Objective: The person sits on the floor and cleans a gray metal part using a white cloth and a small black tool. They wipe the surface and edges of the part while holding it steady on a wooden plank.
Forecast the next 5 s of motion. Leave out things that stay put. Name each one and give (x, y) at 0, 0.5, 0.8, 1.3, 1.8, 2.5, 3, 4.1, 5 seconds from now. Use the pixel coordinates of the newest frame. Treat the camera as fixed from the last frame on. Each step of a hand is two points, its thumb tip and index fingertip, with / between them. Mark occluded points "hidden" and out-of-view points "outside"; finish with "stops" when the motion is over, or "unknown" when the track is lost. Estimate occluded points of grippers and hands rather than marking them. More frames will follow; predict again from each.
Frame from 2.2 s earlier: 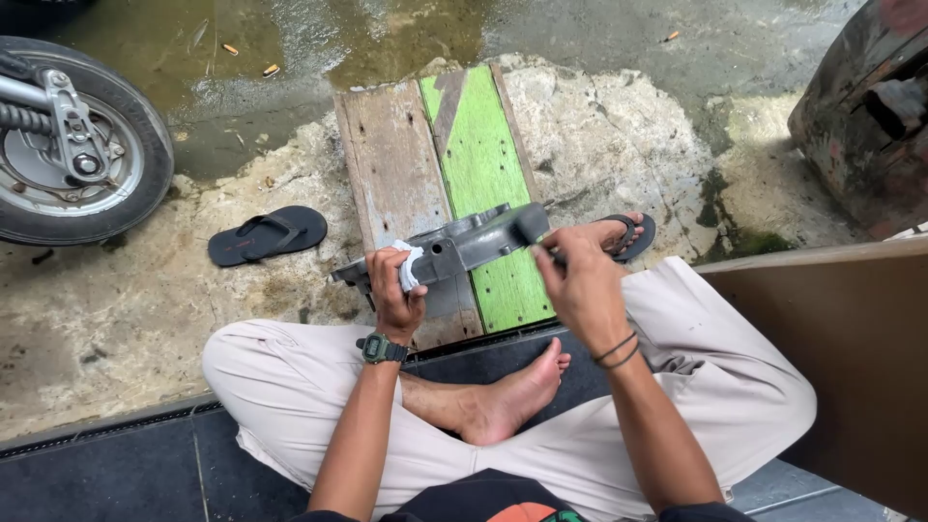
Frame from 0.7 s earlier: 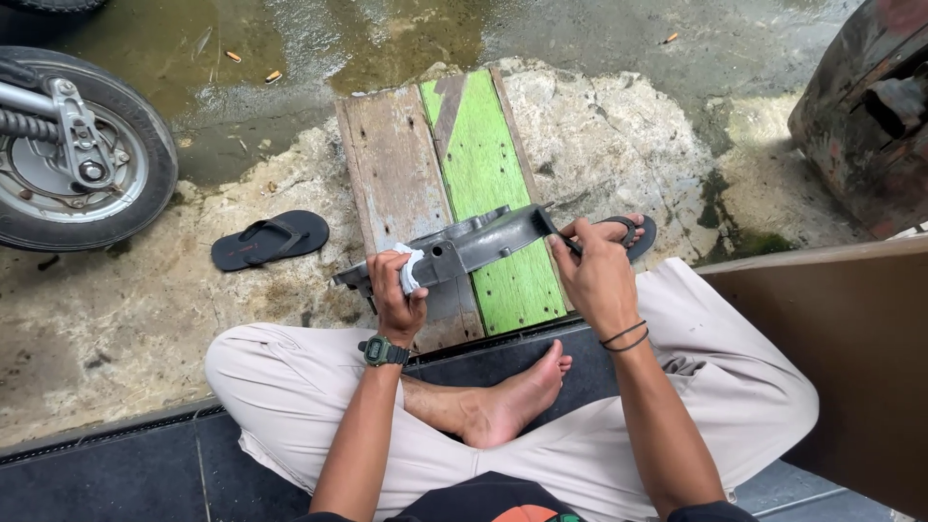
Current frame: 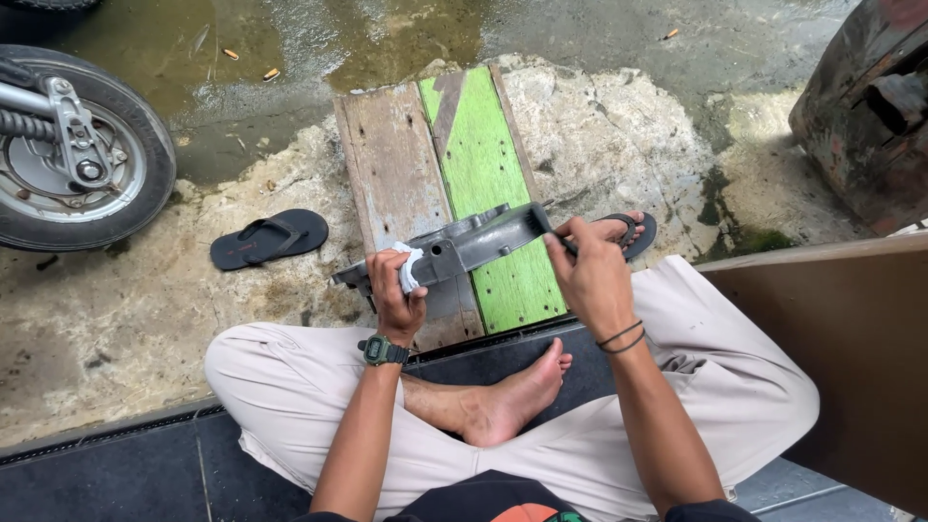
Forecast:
small black brush tool: (554, 232) (545, 244) (557, 231) (527, 249) (549, 234) (540, 242) (553, 235) (542, 243) (545, 240)
right hand: (545, 239)/(552, 240) (537, 251)/(544, 249) (551, 237)/(557, 240) (526, 259)/(536, 255) (542, 242)/(546, 243) (534, 247)/(541, 242) (547, 247)/(553, 246) (535, 252)/(543, 250) (537, 248)/(542, 247)

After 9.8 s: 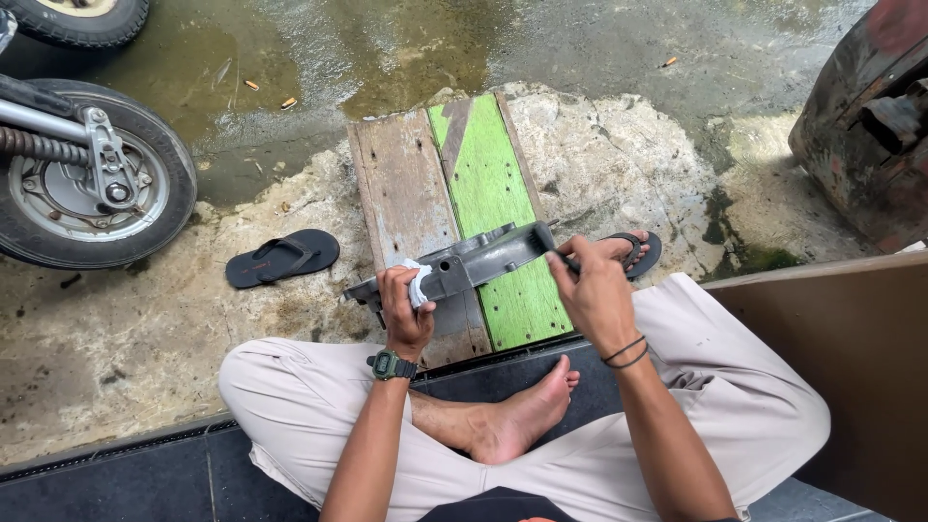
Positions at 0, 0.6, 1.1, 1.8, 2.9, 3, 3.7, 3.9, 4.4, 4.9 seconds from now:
small black brush tool: (554, 252) (534, 261) (558, 249) (556, 250) (560, 247) (561, 248) (563, 249) (535, 264) (559, 250) (545, 260)
right hand: (548, 257)/(554, 258) (534, 269)/(543, 269) (551, 254)/(559, 256) (553, 257)/(557, 261) (556, 251)/(562, 256) (553, 259)/(560, 261) (558, 254)/(568, 257) (534, 272)/(544, 269) (551, 255)/(560, 257) (542, 268)/(549, 265)

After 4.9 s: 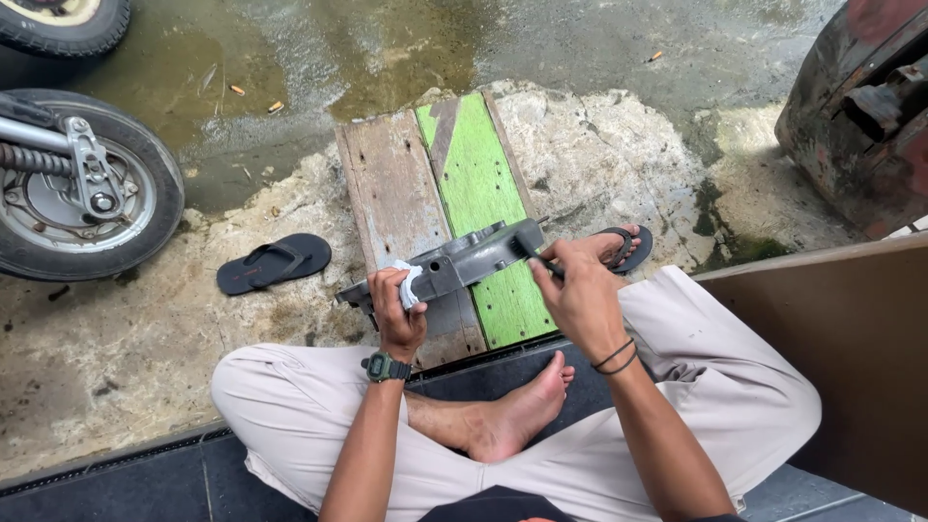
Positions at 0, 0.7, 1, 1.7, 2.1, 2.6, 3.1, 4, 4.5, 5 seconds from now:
small black brush tool: (535, 257) (544, 252) (554, 245) (547, 247) (550, 247) (530, 258) (533, 254) (551, 243) (524, 260) (535, 252)
right hand: (532, 265)/(539, 262) (539, 260)/(544, 260) (547, 251)/(557, 252) (540, 253)/(548, 252) (544, 251)/(554, 252) (527, 265)/(535, 262) (527, 261)/(535, 258) (546, 249)/(552, 253) (523, 268)/(533, 264) (530, 261)/(537, 258)

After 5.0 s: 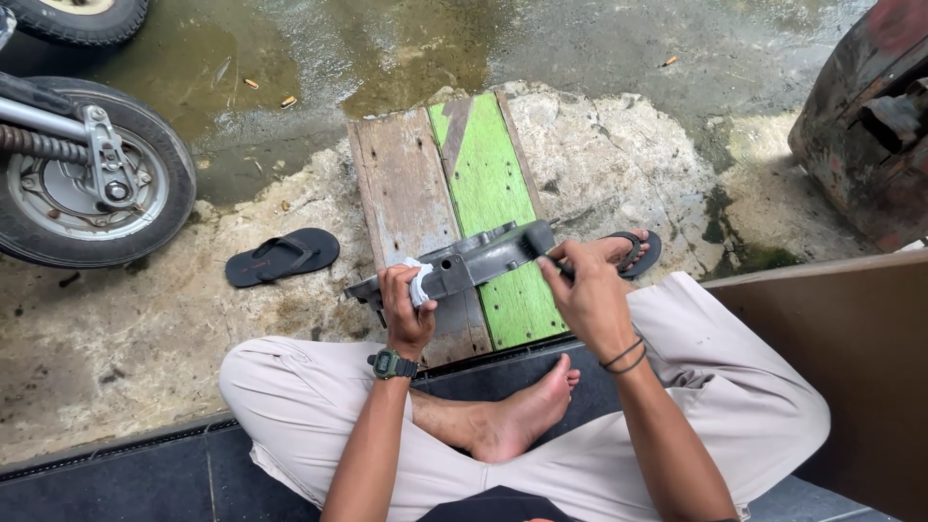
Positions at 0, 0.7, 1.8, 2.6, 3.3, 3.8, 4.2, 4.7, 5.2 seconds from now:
small black brush tool: (545, 255) (534, 262) (534, 264) (533, 262) (535, 261) (545, 257) (550, 254) (564, 250) (539, 262)

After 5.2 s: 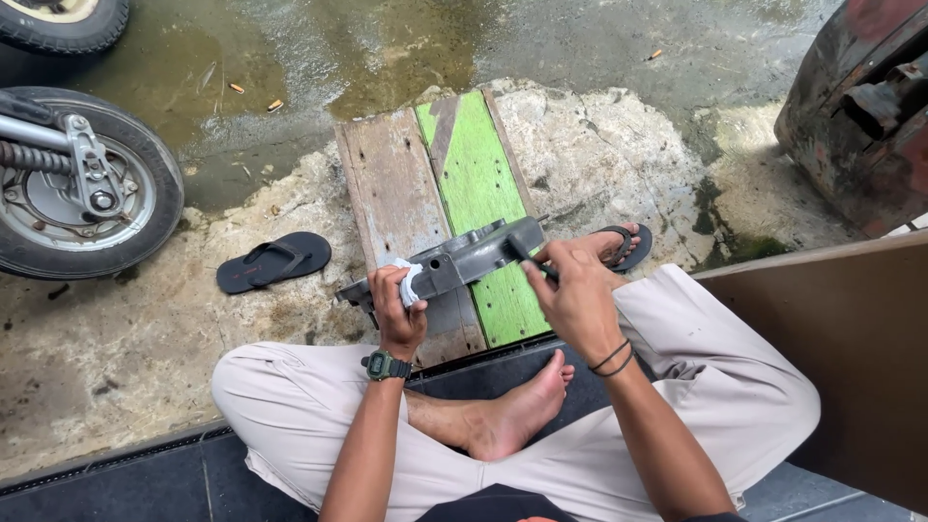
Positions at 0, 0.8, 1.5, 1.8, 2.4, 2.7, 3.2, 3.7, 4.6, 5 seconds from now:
small black brush tool: (529, 258) (526, 259) (543, 251) (555, 240) (531, 256) (527, 258) (528, 258) (554, 242) (530, 252) (524, 256)
right hand: (528, 266)/(537, 265) (526, 266)/(537, 266) (536, 257)/(543, 256) (549, 246)/(557, 247) (524, 264)/(534, 258) (524, 269)/(533, 264) (528, 268)/(537, 263) (550, 248)/(560, 249) (528, 258)/(535, 256) (520, 264)/(529, 261)

